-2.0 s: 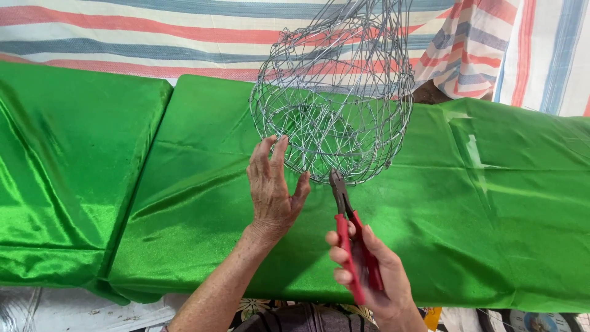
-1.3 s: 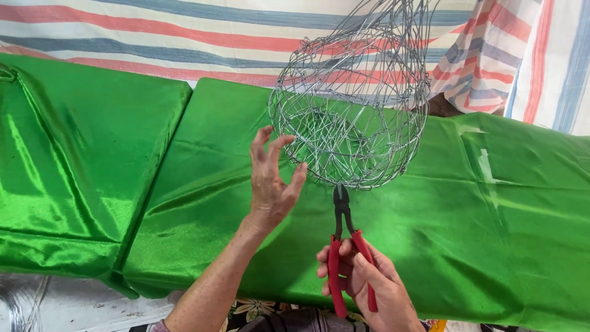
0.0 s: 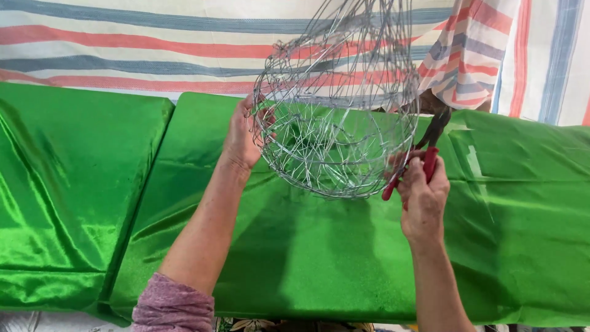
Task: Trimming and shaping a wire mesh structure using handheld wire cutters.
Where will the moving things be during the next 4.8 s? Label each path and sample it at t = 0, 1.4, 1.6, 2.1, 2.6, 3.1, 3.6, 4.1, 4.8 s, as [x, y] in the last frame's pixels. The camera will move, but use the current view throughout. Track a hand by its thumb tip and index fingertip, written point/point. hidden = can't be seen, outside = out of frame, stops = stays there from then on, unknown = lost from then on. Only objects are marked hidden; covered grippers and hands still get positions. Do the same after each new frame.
red-handled wire cutters: [424, 150] [454, 132] [432, 205] [364, 240] [355, 235] [353, 235] [358, 237] [354, 239] [322, 236]
vase-shaped wire mesh structure: [337, 111] [326, 117] [323, 118] stops
left hand: [247, 98]/[262, 99] [266, 155]/[249, 137] [260, 154]/[242, 136] [315, 191]/[282, 157] [328, 198]/[303, 168] [331, 199]/[298, 165] [334, 201]/[298, 170] [333, 203]/[300, 170] [295, 184]/[300, 166]
right hand: [416, 162]/[414, 154] [445, 144]/[446, 138] [433, 223]/[419, 219] [374, 262]/[355, 257] [365, 250]/[348, 250] [364, 247]/[348, 249] [375, 244]/[348, 250] [356, 260]/[346, 259] [330, 256]/[318, 255]

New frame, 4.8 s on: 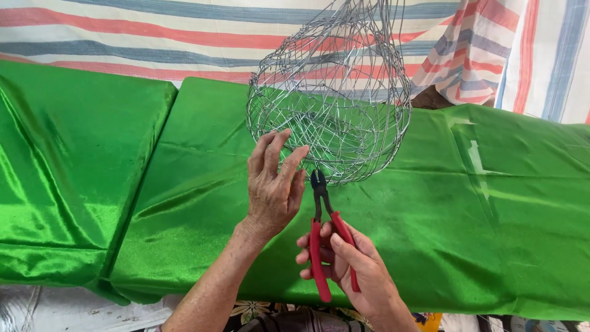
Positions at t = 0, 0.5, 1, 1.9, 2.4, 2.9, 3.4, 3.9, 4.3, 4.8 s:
red-handled wire cutters: [325, 219] [328, 215] [329, 216] [344, 214] [367, 205] [457, 146] [444, 97] [434, 94] [452, 47] [427, 55]
vase-shaped wire mesh structure: [330, 104] [328, 105] [328, 105] [329, 108] [330, 109] [331, 105] [335, 101] [340, 95] [350, 80] [331, 94]
left hand: [299, 167]/[306, 149] [307, 169]/[306, 150] [303, 169]/[309, 151] [303, 167]/[304, 160] [301, 169]/[303, 159] [302, 170]/[304, 152] [223, 97]/[226, 89] [254, 72]/[265, 83] [250, 89]/[262, 89] [250, 112]/[253, 110]
right hand: [333, 238]/[321, 237] [331, 233]/[324, 234] [336, 236]/[324, 236] [355, 239]/[337, 232] [370, 229]/[359, 227] [450, 167]/[441, 161] [433, 106]/[432, 102] [425, 104]/[426, 99] [444, 56]/[444, 52] [416, 65]/[421, 57]

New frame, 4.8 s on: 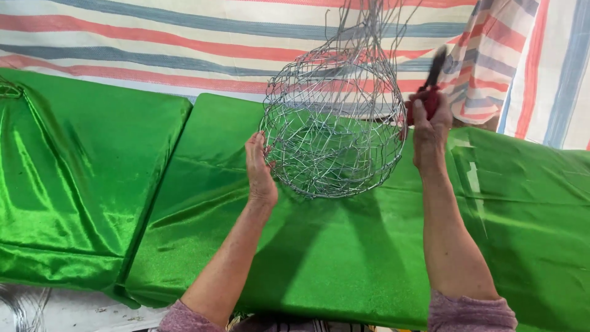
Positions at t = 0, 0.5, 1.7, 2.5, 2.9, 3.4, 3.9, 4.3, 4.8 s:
red-handled wire cutters: [427, 90] [397, 207] [316, 214] [384, 225] [381, 227] [385, 222] [384, 223] [367, 210] [364, 205]
vase-shaped wire mesh structure: [335, 123] [332, 122] [330, 125] [343, 125] [342, 127] [338, 131] [342, 133] [341, 133] [332, 133]
left hand: [258, 138]/[260, 132] [291, 168]/[266, 144] [283, 169]/[290, 166] [352, 90]/[329, 77] [349, 103]/[327, 89] [336, 112]/[318, 96] stops
right hand: [416, 100]/[421, 92] [403, 230]/[385, 229] [327, 235]/[313, 233] [389, 249]/[375, 244] [389, 251]/[372, 244] [391, 245]/[380, 244] [389, 247]/[374, 238] [365, 232]/[354, 224] [359, 225]/[352, 217]

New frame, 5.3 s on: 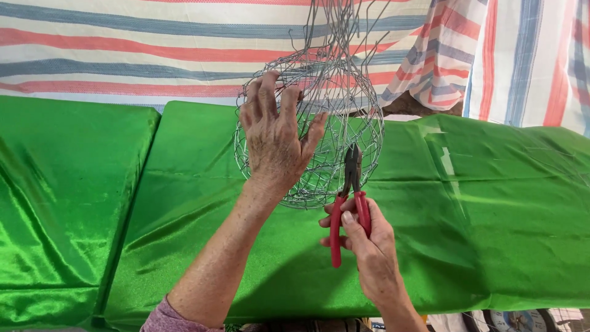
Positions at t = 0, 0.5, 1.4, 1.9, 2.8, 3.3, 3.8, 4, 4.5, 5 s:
red-handled wire cutters: [350, 196] [361, 198] [372, 210] [389, 204] [368, 220] [362, 213] [360, 212] [365, 218] [393, 201] [380, 168]
vase-shaped wire mesh structure: [311, 128] [315, 127] [322, 123] [327, 120] [321, 122] [319, 122] [319, 122] [319, 123] [315, 128] [308, 120]
left hand: [323, 113]/[299, 95] [328, 115]/[306, 99] [332, 109]/[296, 72] [350, 111]/[300, 60] [344, 113]/[295, 69] [344, 115]/[297, 70] [344, 116]/[297, 72] [345, 116]/[296, 71] [216, 50]/[225, 65] [231, 88]/[248, 100]
right hand: [345, 215]/[338, 210] [368, 215]/[354, 215] [375, 231]/[363, 225] [391, 224]/[377, 217] [375, 237]/[358, 233] [371, 230]/[355, 225] [362, 227]/[355, 226] [375, 236]/[361, 232] [390, 212]/[384, 206] [376, 179]/[374, 172]

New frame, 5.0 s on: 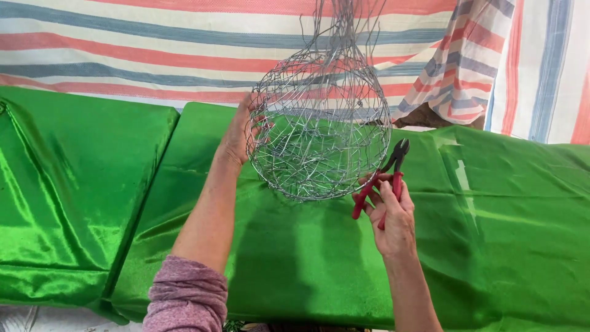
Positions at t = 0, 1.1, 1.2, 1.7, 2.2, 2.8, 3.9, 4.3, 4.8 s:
red-handled wire cutters: [388, 173] [419, 155] [431, 165] [399, 225] [398, 200] [391, 197] [391, 192] [392, 199] [387, 203]
vase-shaped wire mesh structure: [319, 122] [330, 142] [328, 142] stops
left hand: [247, 88]/[263, 101] [262, 159]/[263, 152] [263, 159]/[262, 152] [289, 186]/[256, 150] [343, 187]/[308, 145] [341, 185]/[311, 153] [346, 186]/[315, 153] stops
right hand: [383, 184]/[382, 177] [415, 161]/[415, 155] [422, 175]/[424, 166] [402, 258]/[392, 238] [408, 230]/[412, 218] [402, 226]/[412, 218] [404, 226]/[420, 221] [397, 227]/[411, 226] [389, 228]/[393, 230]

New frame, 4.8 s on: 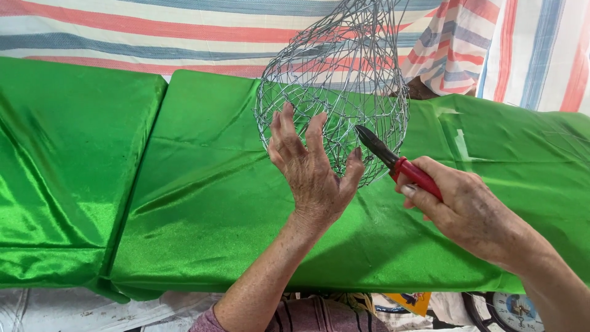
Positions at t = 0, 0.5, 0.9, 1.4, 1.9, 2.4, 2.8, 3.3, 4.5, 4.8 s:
red-handled wire cutters: [399, 166] [426, 182] [398, 231] [348, 244] [336, 223] [339, 216] [341, 217] [339, 217] [408, 151] [426, 130]
vase-shaped wire mesh structure: [333, 107] [333, 107] [333, 107] [333, 107] [333, 107] [333, 107] [333, 107] [333, 107] [336, 102] [341, 86]
left hand: [356, 151]/[324, 116] [334, 151]/[316, 113] [296, 153]/[268, 128] [290, 191]/[288, 184] [297, 193]/[299, 180] [307, 185]/[307, 172] [316, 182]/[315, 188] [318, 180]/[317, 189] [252, 73]/[269, 89] [243, 62]/[255, 68]
right hand: [401, 191]/[405, 194] [432, 210]/[420, 201] [411, 260]/[390, 253] [358, 264]/[341, 258] [348, 243]/[331, 239] [353, 231]/[339, 231] [351, 229]/[342, 234] [349, 231]/[338, 235] [403, 159]/[407, 155] [426, 148]/[425, 137]

